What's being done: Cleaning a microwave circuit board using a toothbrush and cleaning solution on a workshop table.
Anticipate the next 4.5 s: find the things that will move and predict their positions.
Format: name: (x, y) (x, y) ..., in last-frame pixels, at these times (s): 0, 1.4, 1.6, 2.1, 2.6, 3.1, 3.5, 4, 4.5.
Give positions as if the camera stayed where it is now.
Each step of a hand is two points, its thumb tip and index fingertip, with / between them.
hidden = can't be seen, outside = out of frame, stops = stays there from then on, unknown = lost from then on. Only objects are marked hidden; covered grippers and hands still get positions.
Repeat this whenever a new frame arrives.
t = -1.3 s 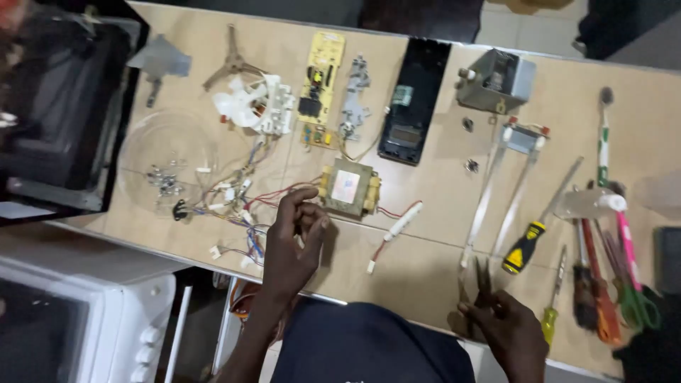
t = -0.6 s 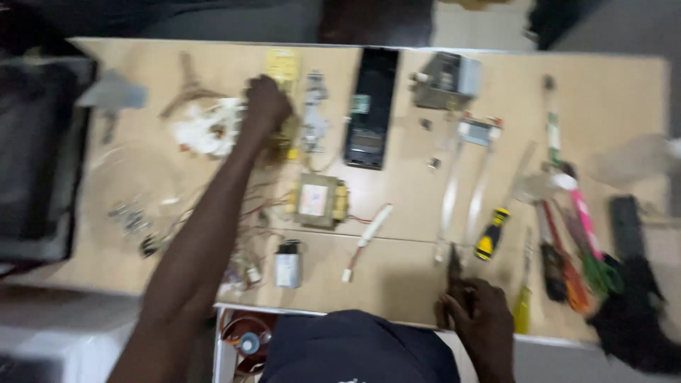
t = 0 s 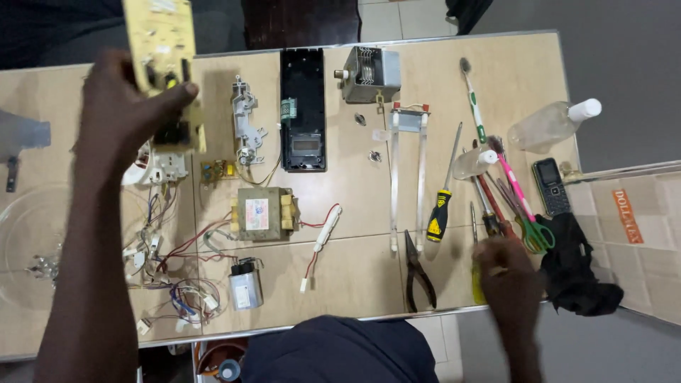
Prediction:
yellow circuit board: (165, 69) (338, 273) (322, 273) (331, 275) (316, 280) (306, 278) (298, 276) (307, 284) (303, 287)
pink toothbrush: (513, 181) (396, 224) (380, 222) (365, 243) (360, 245) (373, 247) (359, 250) (353, 238) (360, 221)
left hand: (191, 88)/(151, 72) (371, 292)/(349, 232) (357, 294)/(344, 245) (361, 296)/(348, 247) (349, 299)/(337, 263) (331, 292)/(329, 253) (325, 290)/(320, 244) (332, 306)/(331, 245) (330, 316)/(326, 266)
right hand: (481, 250)/(484, 250) (411, 228)/(411, 232) (387, 225)/(384, 224) (367, 241)/(368, 242) (364, 240)/(360, 243) (383, 249)/(378, 243) (366, 251)/(366, 252) (350, 243)/(351, 241) (355, 231)/(356, 218)

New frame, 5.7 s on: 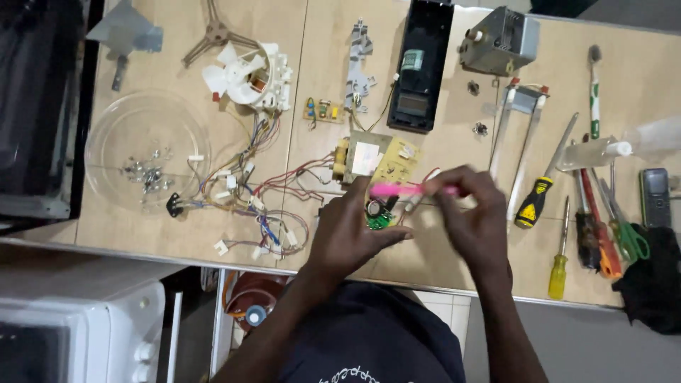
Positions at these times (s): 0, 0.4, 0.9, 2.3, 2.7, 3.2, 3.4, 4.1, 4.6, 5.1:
yellow circuit board: (387, 189) (363, 184) (359, 191) (373, 213) (383, 218) (399, 216) (394, 216) (392, 215) (381, 223) (369, 227)
pink toothbrush: (419, 190) (441, 146) (442, 148) (445, 195) (445, 195) (445, 195) (445, 195) (445, 195) (445, 195) (440, 192)
small clear bottle with white cap: (592, 153) (592, 153) (592, 153) (603, 151) (579, 164) (454, 179) (468, 176) (501, 162) (487, 151) (484, 153)
left hand: (414, 234)/(378, 183) (386, 233)/(352, 175) (387, 243)/(373, 192) (389, 232)/(380, 194) (392, 242)/(390, 199) (413, 244)/(411, 185) (406, 245)/(405, 188) (403, 242)/(400, 187) (404, 255)/(382, 194) (400, 256)/(376, 196)
right hand: (427, 185)/(430, 186) (454, 144)/(464, 152) (456, 149)/(464, 156) (586, 151)/(604, 163) (557, 174)/(583, 157) (457, 185)/(448, 162) (459, 184)/(467, 154) (488, 178)/(503, 150) (477, 156)/(504, 140) (438, 205)/(450, 203)

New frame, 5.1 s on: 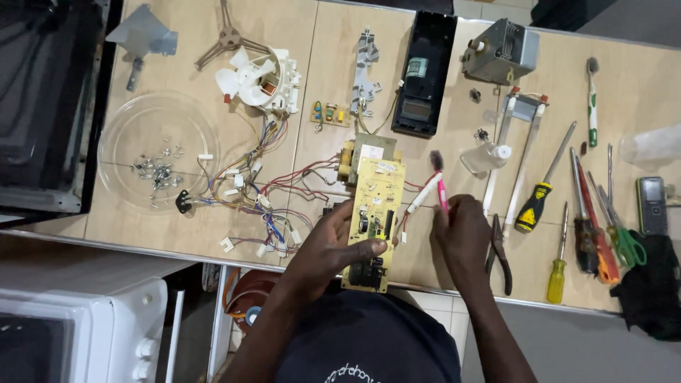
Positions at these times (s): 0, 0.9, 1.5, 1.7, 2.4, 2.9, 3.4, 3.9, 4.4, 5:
yellow circuit board: (373, 223) (404, 235) (398, 236) (394, 238) (369, 243) (340, 239) (331, 237) (323, 231) (323, 220) (308, 219)
pink toothbrush: (442, 195) (471, 222) (489, 216) (468, 214) (401, 224) (381, 206) (403, 173) (392, 193) (370, 190) (373, 167)
left hand: (403, 250)/(381, 195) (422, 257)/(422, 220) (410, 259)/(411, 228) (403, 260)/(405, 228) (385, 272)/(392, 229) (350, 265)/(363, 224) (335, 264)/(347, 229) (325, 262)/(340, 220) (326, 252)/(340, 209) (302, 232)/(327, 204)
right hand: (440, 208)/(451, 205) (482, 223)/(483, 220) (508, 221)/(504, 229) (478, 211)/(480, 215) (407, 216)/(416, 220) (402, 204)/(402, 203) (425, 172)/(429, 178) (407, 184)/(409, 184) (375, 180)/(379, 171) (390, 140)/(386, 140)

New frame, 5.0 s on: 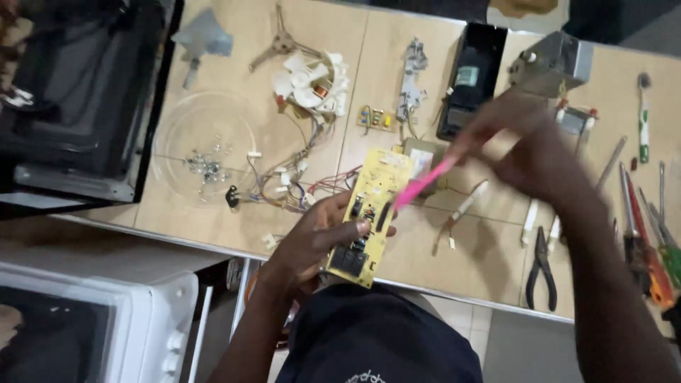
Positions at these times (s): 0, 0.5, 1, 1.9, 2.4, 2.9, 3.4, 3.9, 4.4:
yellow circuit board: (370, 217) (356, 209) (328, 172) (306, 143) (335, 150) (332, 147) (333, 160) (322, 142) (321, 158)
pink toothbrush: (442, 168) (419, 155) (399, 169) (431, 226) (389, 205) (383, 202) (407, 208) (363, 203) (396, 211)
left hand: (368, 228)/(386, 203) (345, 205)/(364, 195) (330, 187)/(339, 157) (307, 148)/(301, 130) (335, 162)/(336, 131) (330, 169)/(328, 133) (306, 167)/(323, 146) (326, 146)/(317, 127) (292, 140)/(298, 137)
right hand: (454, 144)/(452, 143) (419, 143)/(427, 142) (413, 173)/(413, 169) (443, 235)/(444, 244) (401, 214)/(403, 216) (392, 213)/(389, 211) (422, 226)/(415, 214) (373, 212)/(363, 200) (406, 223)/(398, 211)

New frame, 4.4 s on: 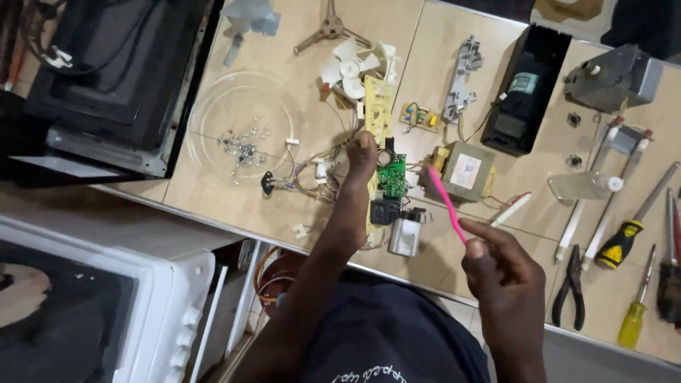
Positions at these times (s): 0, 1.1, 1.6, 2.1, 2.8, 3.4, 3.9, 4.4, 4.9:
yellow circuit board: (379, 162) (382, 162) (389, 170) (382, 168) (375, 147) (357, 127) (394, 132) (364, 127) (367, 134)
pink toothbrush: (458, 227) (441, 227) (428, 185) (402, 203) (395, 201) (456, 267) (454, 209) (502, 214) (477, 201)
left hand: (361, 142)/(352, 135) (375, 140)/(375, 143) (377, 145)/(372, 142) (367, 147)/(375, 163) (347, 130)/(355, 126) (324, 105)/(366, 93) (356, 110)/(406, 111) (333, 106)/(372, 103) (335, 114)/(373, 102)
right hand: (472, 242)/(458, 226) (459, 247)/(447, 228) (446, 219)/(437, 194) (413, 238)/(400, 210) (408, 242)/(395, 209) (479, 292)/(474, 264) (468, 210)/(460, 197) (524, 218)/(512, 217) (489, 202)/(482, 199)

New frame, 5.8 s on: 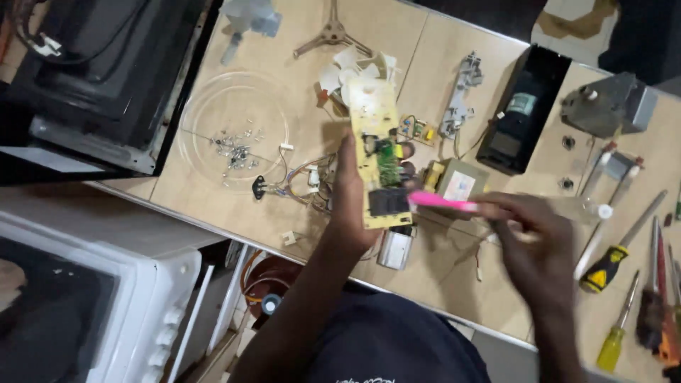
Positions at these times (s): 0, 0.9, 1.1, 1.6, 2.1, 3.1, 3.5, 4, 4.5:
yellow circuit board: (381, 152) (351, 157) (333, 146) (332, 138) (364, 170) (362, 193) (371, 203) (365, 195) (364, 188)
pink toothbrush: (464, 206) (410, 207) (397, 207) (413, 238) (404, 154) (445, 150) (430, 147) (431, 185) (513, 162)
left hand: (349, 132)/(394, 126) (324, 132)/(336, 139) (302, 135)/(315, 141) (296, 120)/(309, 108) (340, 140)/(385, 148) (338, 168)/(388, 190) (366, 173)/(399, 188) (341, 161)/(391, 194) (342, 141)/(396, 203)
right hand: (481, 209)/(476, 199) (427, 208)/(425, 208) (418, 219)/(419, 218) (432, 250)/(433, 255) (418, 165)/(416, 161) (457, 159)/(459, 156) (442, 147)/(442, 145) (455, 184)/(448, 181) (530, 162)/(528, 160)

